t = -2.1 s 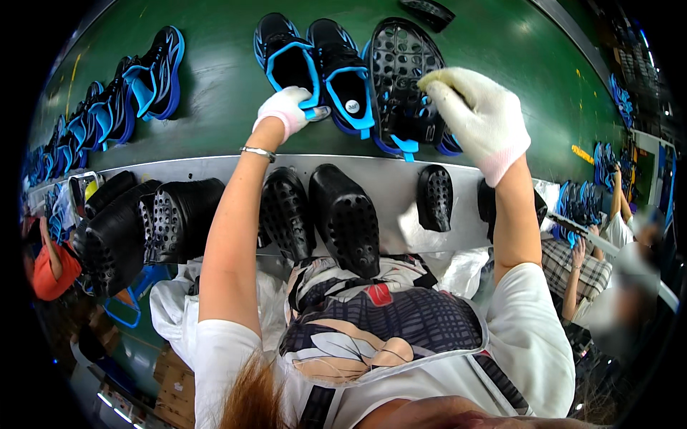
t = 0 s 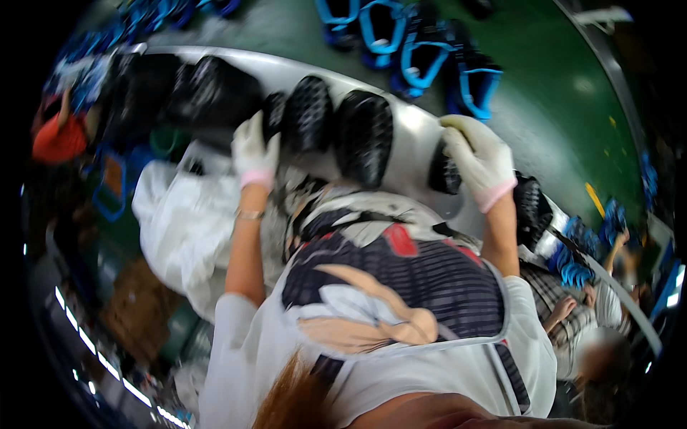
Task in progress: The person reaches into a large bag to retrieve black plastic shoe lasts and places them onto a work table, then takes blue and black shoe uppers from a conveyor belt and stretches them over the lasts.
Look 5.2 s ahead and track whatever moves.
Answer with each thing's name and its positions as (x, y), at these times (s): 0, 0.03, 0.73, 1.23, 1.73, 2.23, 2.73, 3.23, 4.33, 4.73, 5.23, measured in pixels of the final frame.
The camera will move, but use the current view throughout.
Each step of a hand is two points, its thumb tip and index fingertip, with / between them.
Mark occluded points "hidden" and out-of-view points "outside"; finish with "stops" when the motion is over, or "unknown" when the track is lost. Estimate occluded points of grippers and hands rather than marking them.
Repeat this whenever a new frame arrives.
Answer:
black perforated plastic shoe last: (478, 6) (478, 6) outside (412, 10) (441, 127) (454, 171) (458, 182) (468, 200) (413, 162) (354, 169) (453, 170)
left hand: (276, 134)/(261, 111) (274, 132)/(259, 109) (275, 117)/(269, 93) (393, 65)/(392, 41) (414, 153)/(433, 114) (425, 193)/(442, 142) (432, 203)/(450, 154) (433, 165)/(451, 127) (399, 130)/(410, 124) (327, 134)/(352, 121) (406, 146)/(409, 122)
right hand: (453, 132)/(449, 123) (459, 122)/(455, 114) (485, 22)/(488, 20) (432, 91)/(427, 73) (410, 222)/(406, 210) (419, 251)/(415, 245) (423, 255)/(422, 250) (494, 229)/(481, 209) (424, 215)/(434, 164) (377, 232)/(382, 165) (458, 198)/(471, 164)

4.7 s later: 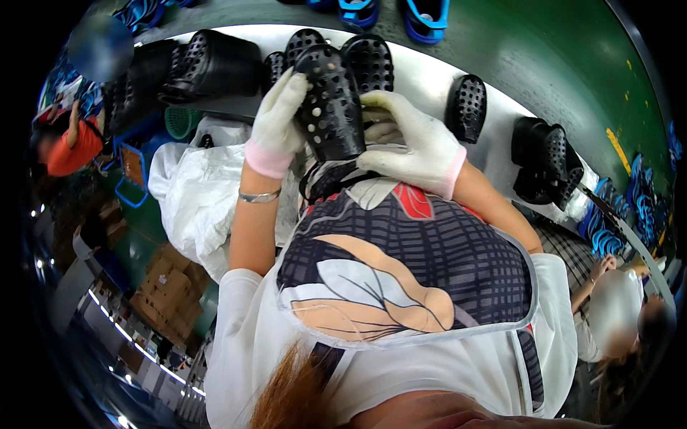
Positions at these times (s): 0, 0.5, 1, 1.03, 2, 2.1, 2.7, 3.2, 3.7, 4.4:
black and blue sneaker: (321, 4) (321, 4) (321, 4) (321, 4) (321, 4) (321, 4) (321, 4) (321, 4) outside (431, 8)
black and blue sneaker: (360, 12) (360, 12) (360, 12) (360, 12) (360, 12) (360, 12) (360, 12) (360, 12) outside outside
black and blue sneaker: (426, 18) (426, 18) (426, 18) (426, 18) (426, 18) (426, 18) (426, 18) (426, 18) outside (530, 22)
black perforated plastic shoe last: (328, 102) (444, 101) (333, 52) (319, 49) (174, 65) (170, 67) (179, 62) stops
left hand: (300, 74)/(327, 61) (383, 76)/(388, 56) (372, 85)/(290, 42) (364, 81)/(268, 45) (181, 75)/(168, 77) (175, 79)/(164, 80) (171, 84)/(174, 73) (162, 62)/(154, 57) outside outside
right hand: (360, 164)/(364, 100) (455, 131)/(468, 97) (362, 96)/(372, 33) (351, 90)/(353, 26) (328, 105)/(324, 79) (328, 105)/(325, 80) (324, 109)/(319, 88) (347, 30)/(346, 16) (340, 16)/(344, 3) (493, 33)/(502, 24)

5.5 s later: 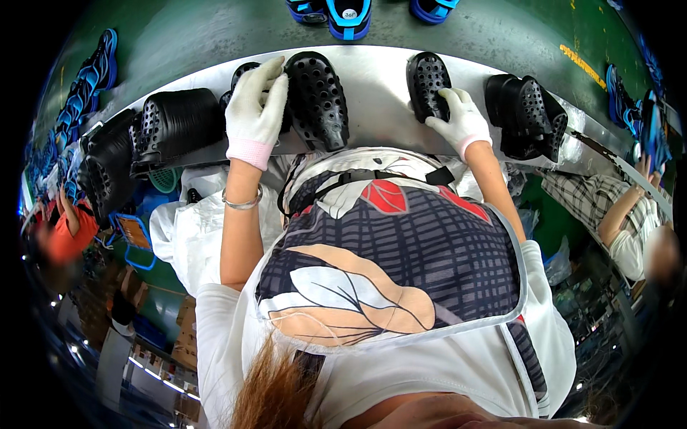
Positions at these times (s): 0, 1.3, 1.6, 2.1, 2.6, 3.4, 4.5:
black and blue sneaker: (349, 17) (349, 17) (349, 17) outside outside (286, 15) outside
black perforated plastic shoe last: (428, 86) (314, 36) (306, 22) outside hidden hidden hidden
left hand: (280, 80)/(280, 61) (292, 42)/(304, 25) (296, 12)/(311, 18) (341, 34)/(334, 25) (352, 30)/(341, 20) (291, 19)/(283, 8) (248, 59)/(277, 49)
right hand: (433, 121)/(441, 91) (340, 93)/(358, 61) (335, 57)/(368, 51) outside/(371, 1) outside (344, 38)/(347, 28) (356, 147)/(346, 102)

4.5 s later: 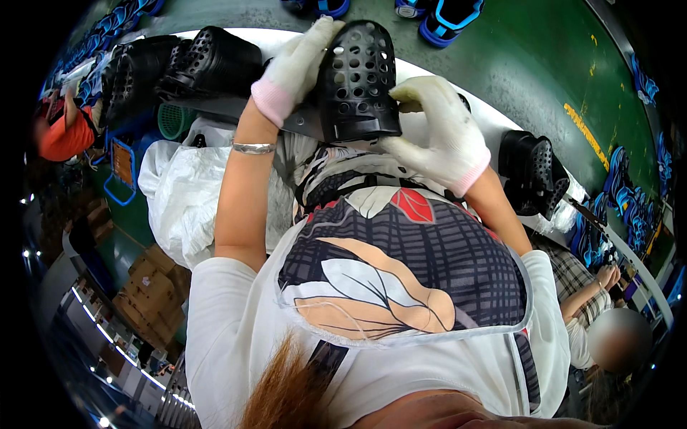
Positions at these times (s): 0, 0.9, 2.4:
black and blue sneaker: (411, 8) (411, 8) outside
black perforated plastic shoe last: (359, 82) (428, 17) hidden
left hand: (328, 23)/(350, 30) outside (394, 28)/(397, 18)
right hand: (390, 135)/(396, 93) (429, 37)/(451, 45) outside

